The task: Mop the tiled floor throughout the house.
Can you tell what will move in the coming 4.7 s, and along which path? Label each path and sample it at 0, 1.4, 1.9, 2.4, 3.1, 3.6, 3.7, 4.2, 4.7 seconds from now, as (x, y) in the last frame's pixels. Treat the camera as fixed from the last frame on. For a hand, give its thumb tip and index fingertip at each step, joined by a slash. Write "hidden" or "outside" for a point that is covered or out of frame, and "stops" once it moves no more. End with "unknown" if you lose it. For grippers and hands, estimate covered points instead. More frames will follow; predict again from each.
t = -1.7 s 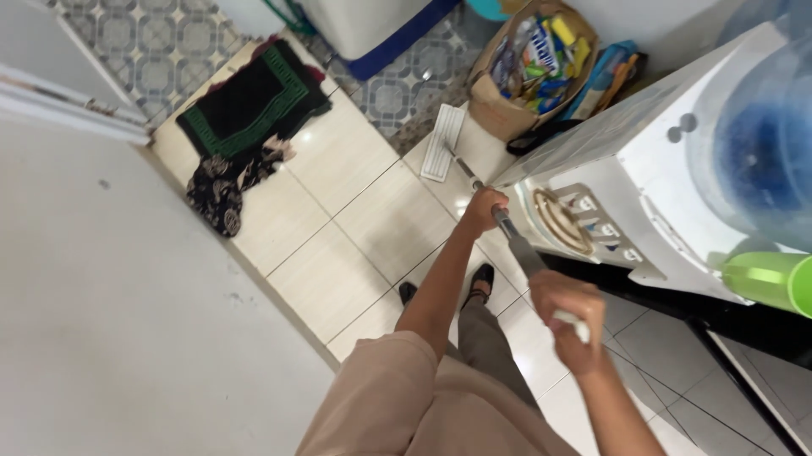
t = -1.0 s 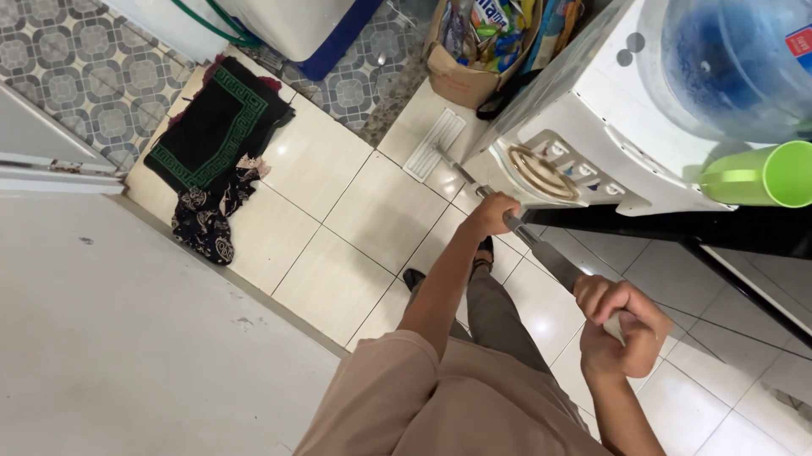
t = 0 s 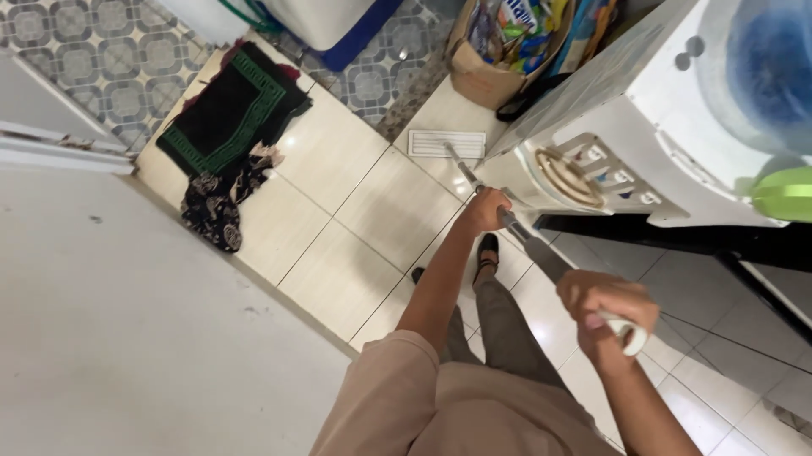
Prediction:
flat mop with gray handle and white head: (501, 213) (512, 214) (540, 273) (670, 344) (675, 342) (661, 341) (657, 344) (623, 311) (667, 338)
left hand: (507, 218)/(504, 215) (514, 213)/(502, 211) (524, 262)/(515, 258) (624, 321)/(619, 317) (619, 317)/(619, 313) (611, 319)/(611, 315) (606, 319)/(605, 315) (581, 286)/(571, 286) (614, 316)/(607, 315)
right hand: (588, 314)/(594, 334) (612, 291)/(614, 308) (688, 395)/(692, 394) outside outside outside outside outside outside

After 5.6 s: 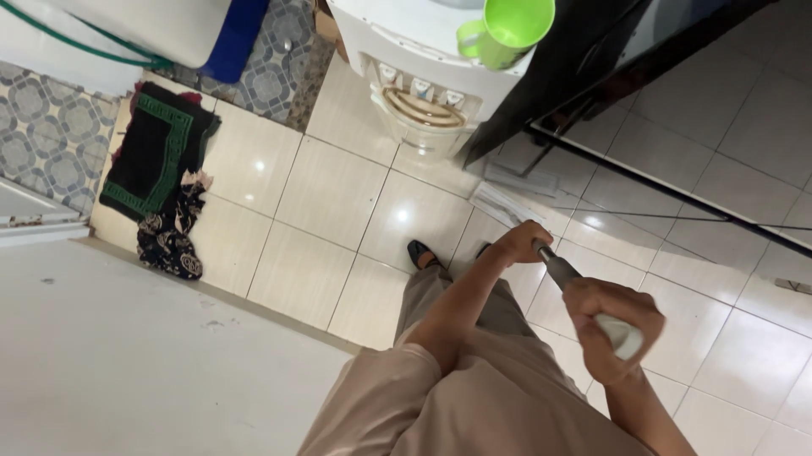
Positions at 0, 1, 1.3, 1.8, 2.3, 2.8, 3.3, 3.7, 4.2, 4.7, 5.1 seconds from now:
flat mop with gray handle and white head: (540, 247) (376, 176) (299, 197) (351, 226) (522, 278) (487, 249) (402, 218) (326, 298) (453, 321) (493, 347) (423, 354)
left hand: (548, 254)/(543, 245) (409, 180)/(398, 175) (332, 192)/(326, 193) (372, 200)/(368, 205) (511, 231)/(506, 241) (484, 204)/(480, 214) (430, 188)/(423, 192) (340, 265)/(340, 274) (445, 273)/(448, 282) (481, 288)/(481, 294) (414, 302)/(418, 311)
right hand: (589, 317)/(590, 320) (388, 212)/(391, 219) (340, 230)/(350, 242) (415, 282)/(414, 270) (683, 363)/(681, 335) (671, 333)/(629, 316) (515, 248)/(509, 244) (380, 305)/(392, 307) (549, 347)/(546, 335) (646, 416)/(623, 392) (508, 394)/(506, 377)

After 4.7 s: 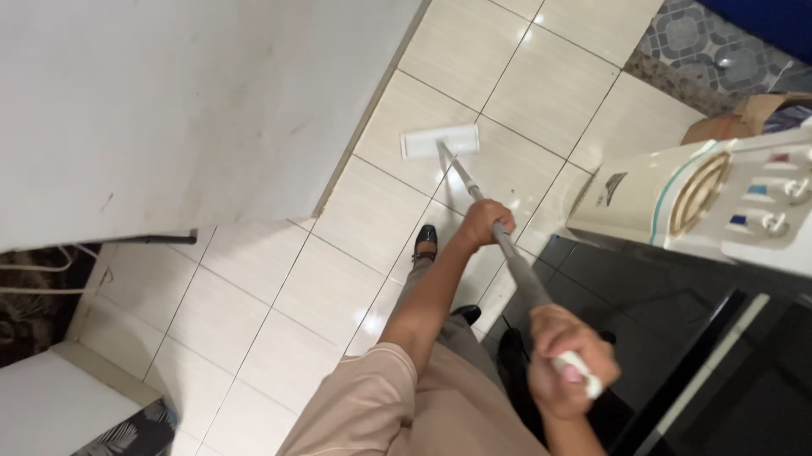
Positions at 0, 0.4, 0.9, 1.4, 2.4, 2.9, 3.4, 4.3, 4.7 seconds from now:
flat mop with gray handle and white head: (497, 231) (474, 155) (393, 274) (400, 330) (449, 287) (543, 198) (562, 258) (587, 228) (524, 342)
left hand: (508, 231)/(501, 230) (488, 159)/(476, 162) (417, 249)/(411, 258) (425, 307)/(418, 304) (469, 265)/(455, 275) (544, 202)/(533, 200) (553, 256)/(540, 256) (569, 224)/(563, 222) (519, 320)/(511, 317)
right hand: (571, 372)/(551, 353) (541, 231)/(526, 235) (459, 353)/(457, 352) outside/(457, 437) (499, 438)/(512, 418) (563, 302)/(562, 314) (643, 381)/(632, 388) (584, 339)/(583, 352) outside

